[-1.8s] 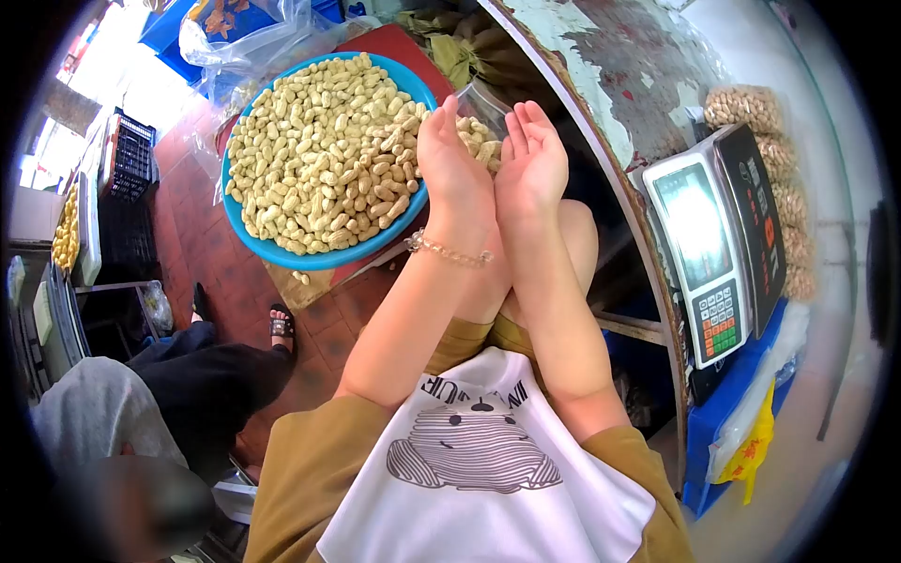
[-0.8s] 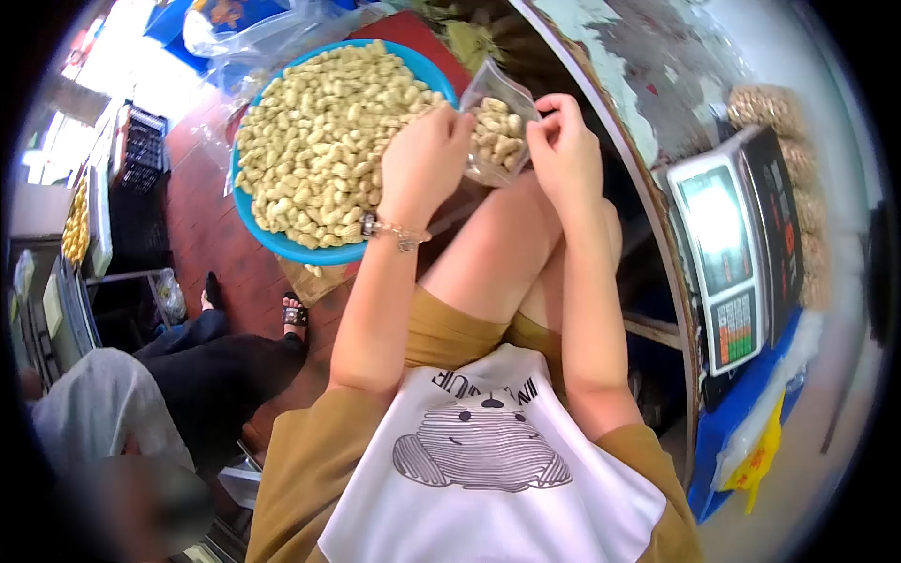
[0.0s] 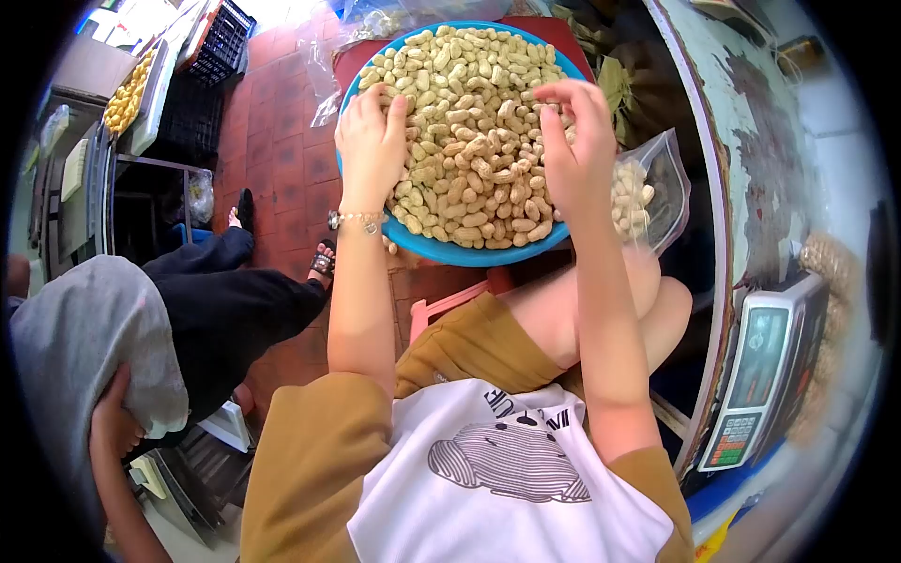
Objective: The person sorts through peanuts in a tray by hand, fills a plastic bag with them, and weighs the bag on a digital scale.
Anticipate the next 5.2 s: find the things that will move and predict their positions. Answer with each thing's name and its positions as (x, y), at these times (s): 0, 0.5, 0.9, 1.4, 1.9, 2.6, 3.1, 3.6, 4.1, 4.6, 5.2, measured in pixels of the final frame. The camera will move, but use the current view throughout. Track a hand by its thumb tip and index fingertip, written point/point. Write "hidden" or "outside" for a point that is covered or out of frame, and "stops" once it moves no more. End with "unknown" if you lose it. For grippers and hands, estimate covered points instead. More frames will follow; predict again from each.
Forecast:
double handful of peanuts: hidden hidden hidden hidden hidden (500, 97) (515, 109) (511, 112) (517, 113) (514, 119) (641, 182)
left hand: (399, 101)/(383, 89) (444, 118)/(410, 81) (469, 115)/(458, 75) (471, 110)/(473, 85) (453, 83)/(466, 82) (482, 61)/(486, 45) (472, 78)/(484, 51) (457, 88)/(477, 50) (449, 96)/(475, 54) (454, 100)/(479, 62) (607, 138)/(621, 97)
right hand: (549, 111)/(545, 98) (487, 88)/(497, 71) (477, 91)/(486, 74) (478, 92)/(479, 81) (473, 85)/(476, 85) (525, 76)/(506, 64) (551, 86)/(529, 65) (562, 86)/(535, 64) (576, 88)/(540, 56) (571, 92)/(539, 63) (696, 164)/(671, 117)

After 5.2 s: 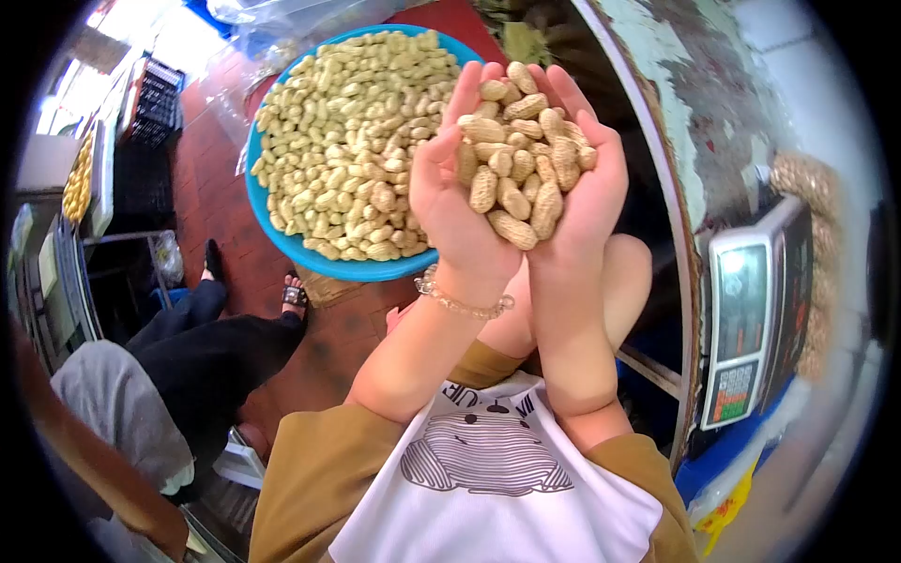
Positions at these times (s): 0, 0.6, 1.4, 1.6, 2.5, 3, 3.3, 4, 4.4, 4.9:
double handful of peanuts: (521, 155) (587, 207) hidden hidden hidden hidden hidden hidden hidden hidden
left hand: (449, 123)/(477, 66) (554, 161)/(573, 130) (546, 153)/(554, 115) (572, 158)/(552, 124) (543, 158)/(531, 166) (406, 229)/(408, 231) (292, 204)/(295, 193) (342, 189)/(317, 159) (349, 184)/(318, 151) (364, 159)/(338, 115)
right hand: (589, 113)/(549, 67) (638, 178)/(606, 140) (648, 175)/(626, 137) (657, 183)/(657, 160) (611, 159)/(618, 151) (577, 182)/(586, 172) (383, 224)/(382, 211) (446, 93)/(438, 85) (419, 96)/(429, 81) (380, 113)/(378, 97)

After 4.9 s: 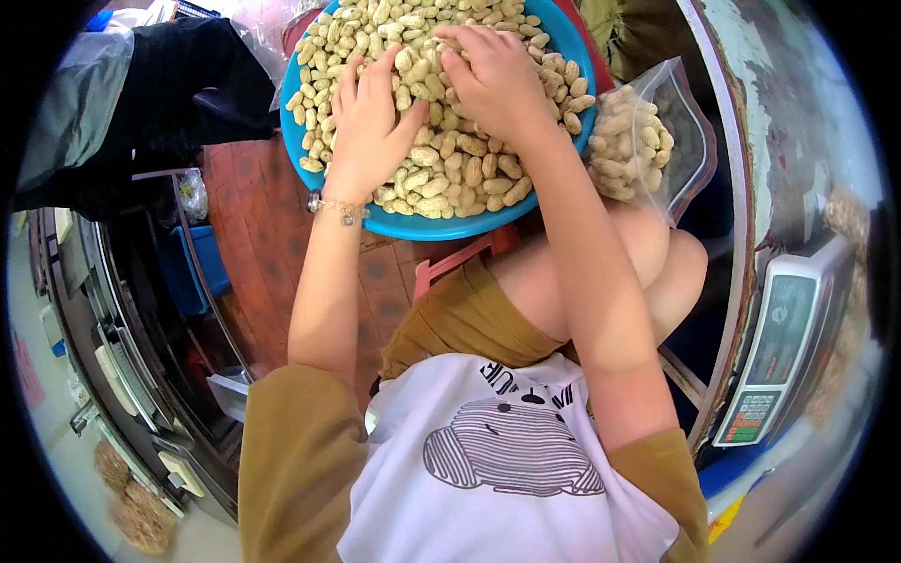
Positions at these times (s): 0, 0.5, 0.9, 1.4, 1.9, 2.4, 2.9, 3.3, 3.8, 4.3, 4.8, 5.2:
double handful of peanuts: hidden hidden hidden hidden (405, 64) (423, 66) (434, 68) (425, 73) (452, 38) (442, 65) (660, 113) (701, 177)
left hand: (422, 102)/(395, 49) (411, 80)/(396, 46) (410, 83)/(407, 61) (408, 58)/(419, 49) (380, 44)/(400, 27) (371, 46)/(380, 15) (355, 56)/(385, 9) (375, 55)/(400, 23) (394, 9)/outside (389, 50)/(411, 7) (580, 45)/(631, 1) (682, 131)/(708, 109)
right hand: (447, 52)/(446, 35) (417, 66)/(414, 51) (428, 64)/(444, 61) (428, 61)/(435, 52) (435, 24)/(423, 32) (466, 20)/(442, 20) (498, 23)/(445, 10) (460, 29)/(430, 20) (506, 8)/outside (476, 15)/outside (737, 74)/(694, 34) (743, 154)/(723, 126)

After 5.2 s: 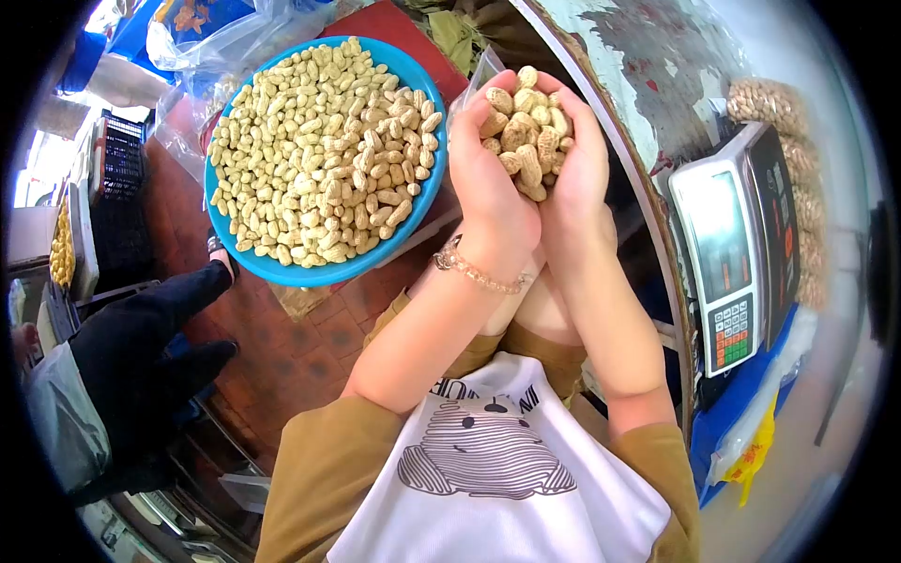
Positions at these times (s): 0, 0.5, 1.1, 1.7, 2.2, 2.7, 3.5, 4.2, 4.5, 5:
clear zip bag of peanuts: (481, 76) (481, 76) (481, 76) (492, 128) (497, 138) stops
double handful of peanuts: (527, 132) (516, 147) (501, 135) hidden hidden hidden hidden hidden hidden hidden
single peanut with a dark tip: hidden hidden hidden hidden hidden hidden (540, 196) (541, 235) (537, 233) (518, 235)
left hand: (480, 103)/(508, 74) (473, 116)/(482, 90) (472, 100)/(497, 76) (466, 121)/(444, 141) (456, 125)/(439, 147) (464, 132)/(447, 152) (527, 209)/(525, 171) (538, 257)/(529, 232) (526, 255)/(513, 227) (487, 231)/(500, 221)
right hand: (563, 92)/(534, 80) (548, 104)/(525, 90) (543, 84)/(524, 64) (533, 122)/(544, 139) (561, 138)/(569, 123) (528, 121)/(526, 103) (546, 221)/(562, 179) (576, 239)/(576, 222) (563, 233)/(567, 218) (557, 250)/(545, 236)

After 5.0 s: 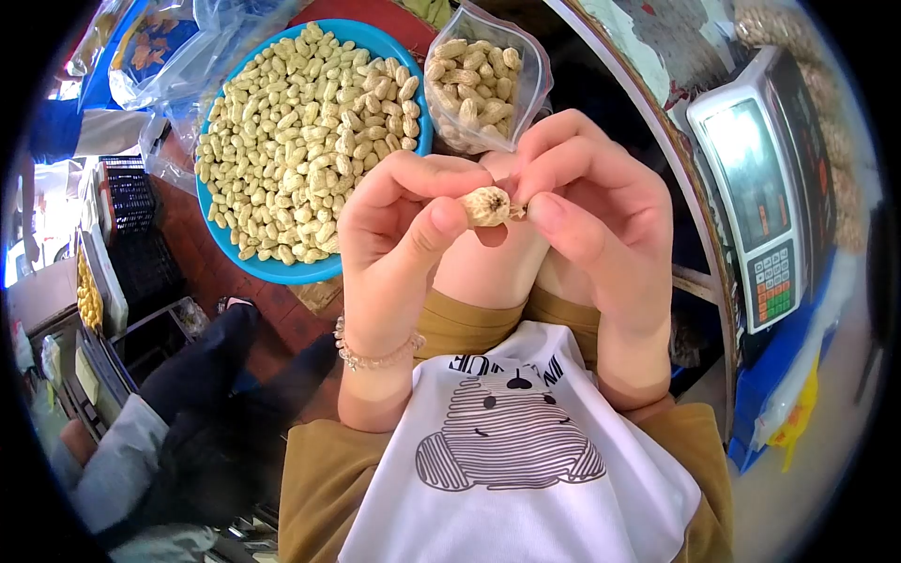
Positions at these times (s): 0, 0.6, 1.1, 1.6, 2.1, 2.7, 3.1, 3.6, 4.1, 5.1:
clear zip bag of peanuts: (481, 86) (481, 86) (481, 86) (481, 86) (481, 86) (481, 86) (479, 79) (478, 81) (833, 141) hidden
single peanut with a dark tip: (487, 207) (449, 219) (459, 221) (472, 221) (430, 204) hidden hidden hidden hidden hidden
left hand: (443, 209)/(466, 191) (399, 207)/(442, 191) (423, 227)/(435, 192) (461, 244)/(450, 204) (436, 220)/(432, 168) (471, 102)/(454, 97) (464, 115)/(462, 102) (443, 76)/(409, 110) unknown
right hand: (541, 219)/(524, 203) (511, 210)/(490, 191) (516, 212)/(506, 195) (495, 190)/(495, 184) (483, 59)/(484, 50) (520, 12)/(514, 10) (514, 12)/(516, 24) (524, 91)/(557, 104) unknown

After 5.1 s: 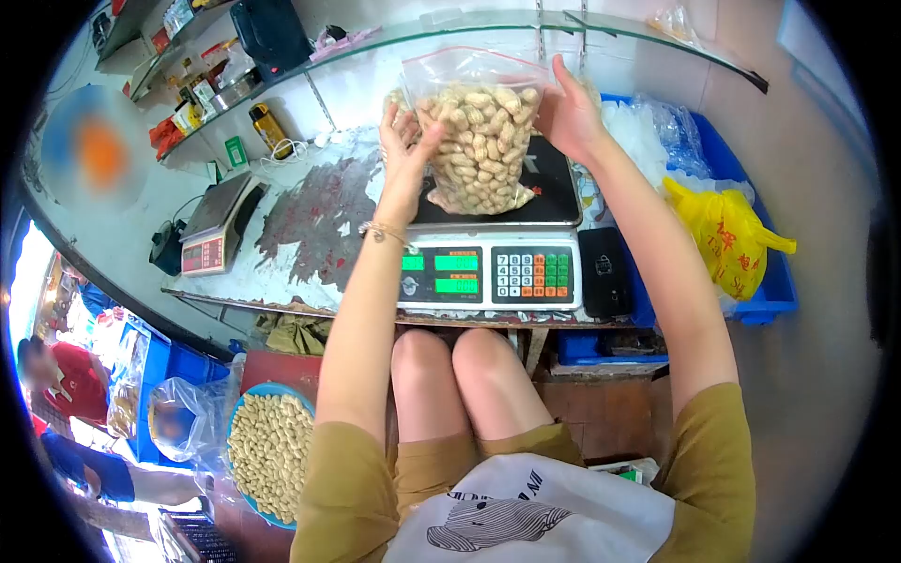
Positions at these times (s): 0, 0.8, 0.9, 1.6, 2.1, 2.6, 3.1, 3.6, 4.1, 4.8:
clear zip bag of peanuts: (476, 138) (472, 141) (472, 141) (486, 146) (485, 143) (490, 133) (487, 136) (465, 154) (475, 149) (475, 149)
left hand: (437, 125)/(393, 109) (440, 187)/(375, 117) (469, 184)/(389, 115) (484, 150)/(428, 118) (484, 153)/(424, 121) (478, 150)/(414, 117) (334, 140)/(333, 115) (293, 132)/(319, 97) (277, 352)/(274, 339) (259, 433)/(236, 420)
right hand: (554, 54)/(501, 78) (614, 85)/(605, 65) (573, 7)/(564, 0) (434, 101)/(449, 87) (429, 107)/(442, 92) (439, 70)/(448, 64) (436, 31)/(438, 27) (316, 59)/(324, 49) (265, 377)/(270, 364) (473, 288)/(478, 268)

